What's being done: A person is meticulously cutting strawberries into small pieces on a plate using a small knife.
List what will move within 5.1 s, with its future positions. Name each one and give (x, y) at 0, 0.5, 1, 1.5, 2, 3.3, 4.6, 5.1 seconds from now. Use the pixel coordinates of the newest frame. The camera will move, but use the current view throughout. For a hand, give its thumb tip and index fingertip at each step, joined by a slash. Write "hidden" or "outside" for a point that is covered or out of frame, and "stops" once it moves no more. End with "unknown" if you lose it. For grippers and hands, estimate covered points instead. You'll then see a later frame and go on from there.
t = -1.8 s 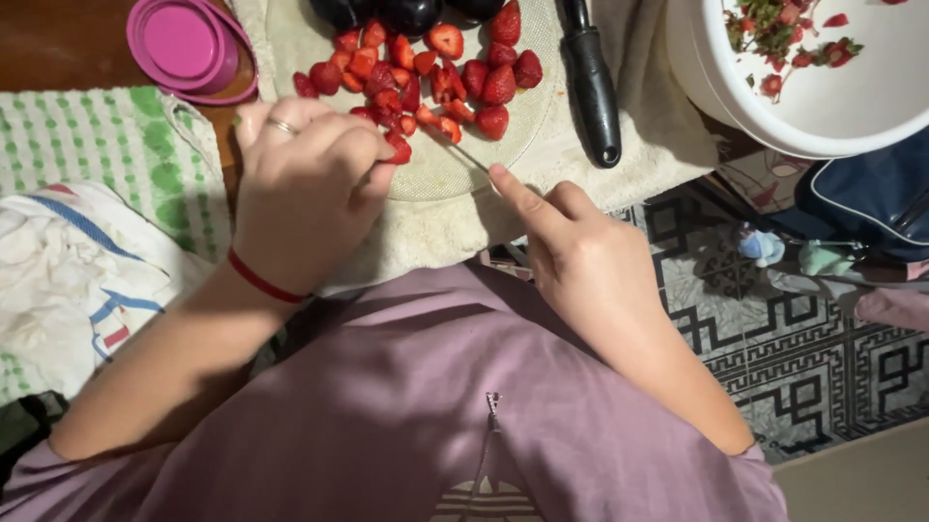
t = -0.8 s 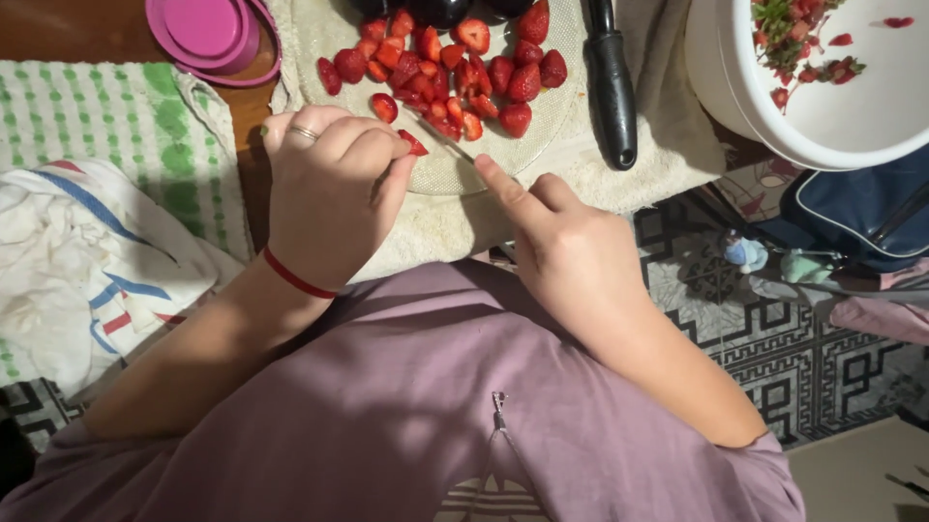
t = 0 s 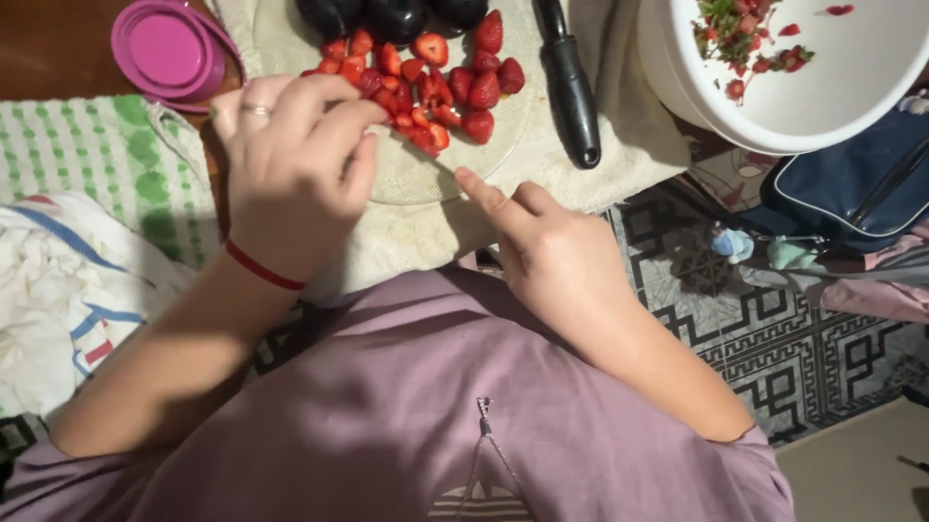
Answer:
small knife: (440, 164) (439, 159) (439, 155) (433, 166) (414, 169) (395, 150) (423, 189) (429, 163)
red strawberry: (478, 126) (484, 135) (404, 162) (390, 160) (390, 159) (387, 152) hidden hidden
red strawberry piece: hidden hidden hidden hidden hidden hidden (408, 144) (387, 161)
left hand: (364, 122)/(376, 122) (474, 118)/(473, 129) (412, 157)/(416, 150) (394, 165)/(367, 166) (413, 172)/(357, 168) (380, 153)/(368, 172) (394, 139)/(384, 154) (388, 170)/(388, 170)
right hand: (520, 233)/(468, 167) (479, 252)/(452, 186) (502, 217)/(462, 155) (520, 234)/(467, 175) (498, 235)/(443, 174) (467, 207)/(421, 151) (502, 242)/(451, 191) (517, 228)/(457, 169)

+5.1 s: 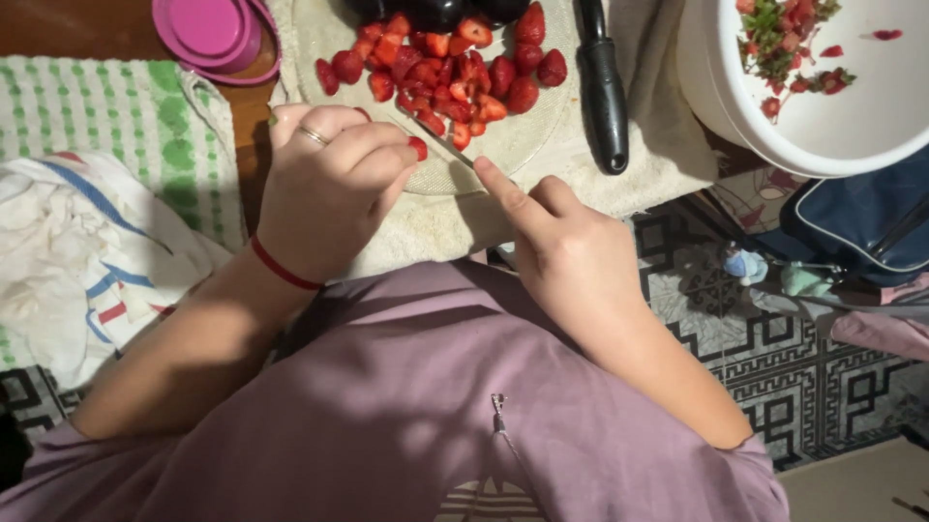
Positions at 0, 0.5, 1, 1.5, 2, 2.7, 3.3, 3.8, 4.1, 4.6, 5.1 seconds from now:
small knife: (457, 154) (448, 161) (453, 157) (430, 153) (463, 160) (466, 134) (443, 158) (437, 159) (444, 154) (428, 150) (415, 146)
red strawberry: (502, 75) (502, 75) (502, 75) (502, 75) (502, 75) (414, 102) (411, 143) (408, 141) (397, 144) (394, 139) (396, 134)
left hand: (416, 157)/(416, 156) (425, 153)/(404, 160) (409, 135)/(399, 146) (403, 133)/(394, 157) (431, 103)/(427, 96) (406, 118)/(429, 86) (402, 156)/(383, 149) (404, 148)/(389, 145) (392, 145)/(379, 140) (390, 140)/(372, 152) (388, 138)/(370, 153)
right hand: (539, 227)/(486, 162) (535, 226)/(477, 171) (533, 221)/(482, 160) (504, 217)/(457, 160) (536, 238)/(491, 166) (519, 207)/(496, 140) (519, 227)/(473, 166) (510, 224)/(462, 163) (522, 226)/(473, 161) (505, 213)/(453, 156) (490, 218)/(438, 155)

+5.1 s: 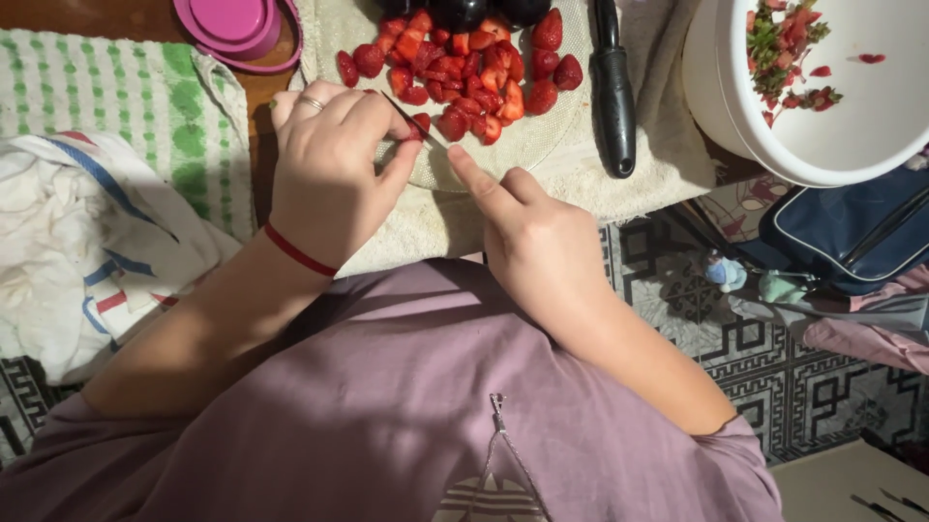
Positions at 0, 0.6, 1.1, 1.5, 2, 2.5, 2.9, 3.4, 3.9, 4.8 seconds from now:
small knife: (436, 141) (438, 152) (447, 155) (448, 168) (462, 155) (449, 149) (460, 161) (436, 155) (446, 163) (460, 162)
red strawberry piece: hidden hidden hidden (457, 130) (430, 145) (430, 142) (419, 141) (415, 144) (417, 145) hidden
left hand: (409, 131)/(392, 145) (415, 140)/(388, 146) (393, 119)/(380, 123) (437, 125)/(439, 133) (421, 161)/(416, 160) (427, 141)/(416, 149) (413, 138)/(401, 154) (411, 142)/(395, 163) (412, 141)/(388, 162) (404, 134)/(391, 153)
right hand: (506, 215)/(460, 150) (518, 224)/(467, 162) (520, 223)/(479, 164) (512, 234)/(468, 171) (532, 226)/(489, 164) (518, 218)/(472, 159) (526, 225)/(489, 169) (496, 217)/(455, 165) (509, 226)/(469, 174) (523, 225)/(485, 172)

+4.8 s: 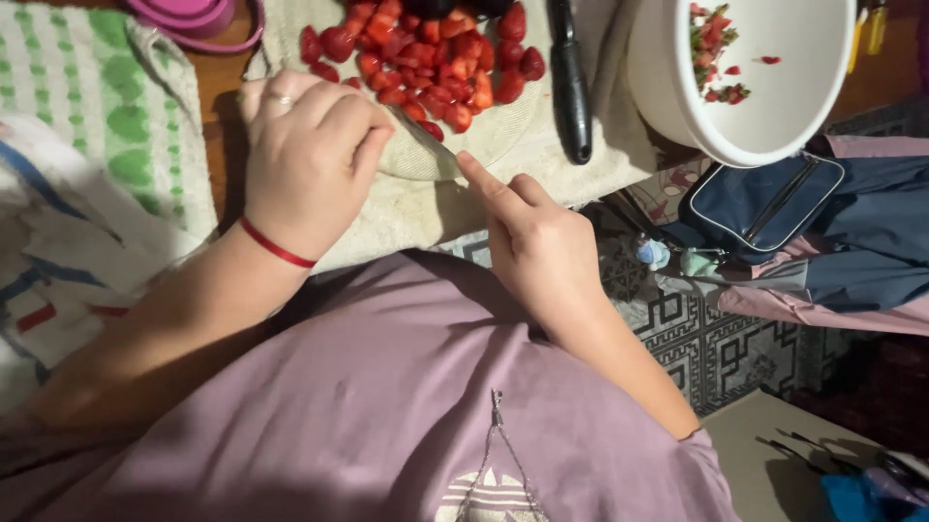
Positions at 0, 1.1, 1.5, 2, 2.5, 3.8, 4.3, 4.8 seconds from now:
small knife: (441, 148) (447, 132) (437, 152) (421, 151) (440, 148) (421, 150) stops
red strawberry: (509, 86) (400, 143) (403, 135) (399, 132) (410, 132) (400, 135) (390, 135) hidden
left hand: (384, 120)/(372, 139) (402, 153)/(400, 145) (400, 141)/(381, 139) (395, 138)/(377, 133) (407, 130)/(398, 133) (396, 138)/(379, 145) (395, 140)/(368, 129) (376, 123)/(370, 131)
right hand: (503, 209)/(468, 157) (506, 204)/(477, 143) (501, 214)/(468, 162) (480, 214)/(446, 157) (494, 213)/(466, 158) (482, 214)/(451, 162) (483, 215)/(452, 163) (478, 212)/(445, 158)

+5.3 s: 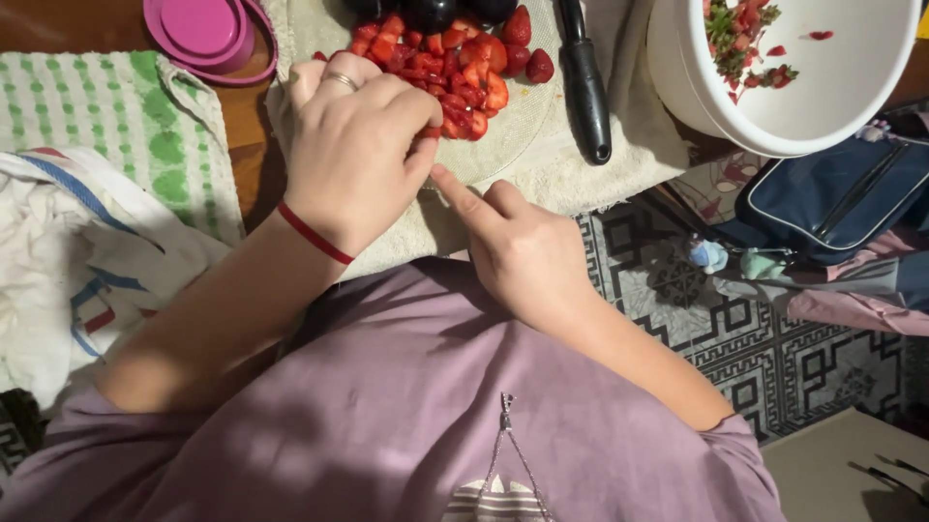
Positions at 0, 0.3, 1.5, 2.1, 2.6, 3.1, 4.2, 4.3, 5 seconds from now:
small knife: (433, 150) (444, 145) (434, 145) (401, 147) (412, 156) (438, 155) (453, 137) (446, 136) (422, 157)
red strawberry piece: (430, 132) (400, 145) (380, 134) (382, 133) (383, 132) hidden hidden hidden hidden
red strawberry: (540, 67) (540, 67) (540, 67) (540, 67) (540, 67) (540, 67) (417, 120) (391, 153) (390, 149)
left hand: (426, 126)/(424, 135) (396, 150)/(386, 148) (374, 129)/(351, 154) (380, 137)/(363, 154) (380, 136)/(362, 158) (372, 121)/(368, 136) (431, 123)/(433, 101) (396, 145)/(401, 137) (392, 151)/(373, 153)
right hand: (480, 218)/(441, 169) (502, 206)/(469, 154) (500, 202)/(463, 154) (464, 203)/(427, 150) (481, 213)/(438, 160) (496, 208)/(467, 161) (511, 210)/(481, 140) (518, 218)/(479, 143) (497, 214)/(451, 161)

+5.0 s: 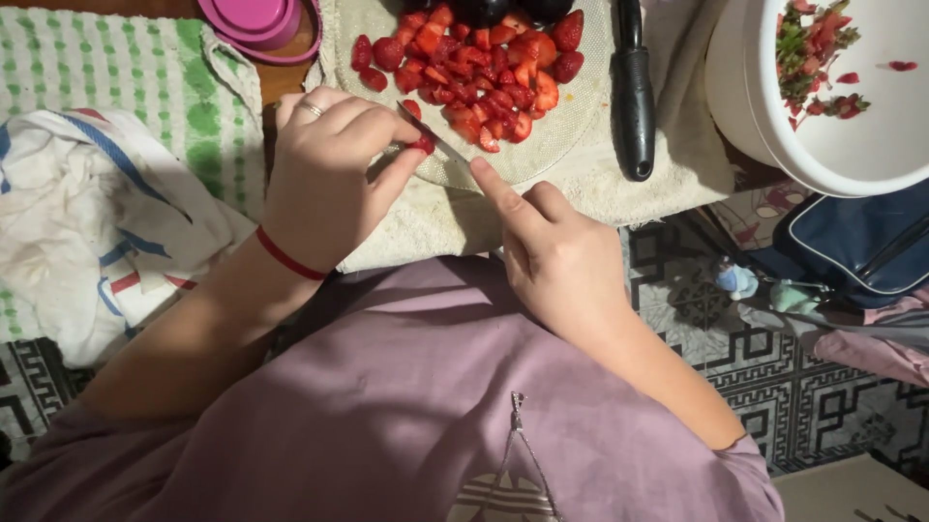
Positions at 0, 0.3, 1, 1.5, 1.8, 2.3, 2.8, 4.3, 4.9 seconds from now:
small knife: (454, 155) (443, 156) (456, 157) (442, 138) (440, 153) (441, 158) (458, 153) (481, 171) (468, 164)
red strawberry: (422, 142) (421, 136) (415, 136) (415, 135) (411, 137) (385, 113) hidden hidden hidden
red strawberry piece: hidden hidden hidden hidden hidden hidden (424, 136) (449, 153) (448, 144)
left hand: (424, 146)/(404, 146) (420, 136)/(400, 147) (413, 135)/(397, 135) (418, 138)/(393, 140) (414, 138)/(388, 143) (382, 119)/(378, 104) (418, 138)/(404, 143) (448, 147)/(431, 161) (441, 144)/(423, 167)
right hand: (523, 222)/(484, 163) (503, 214)/(469, 156) (522, 219)/(485, 164) (499, 209)/(470, 149) (503, 220)/(470, 165) (505, 223)/(467, 167) (519, 218)/(483, 164) (545, 240)/(508, 182) (527, 227)/(493, 175)

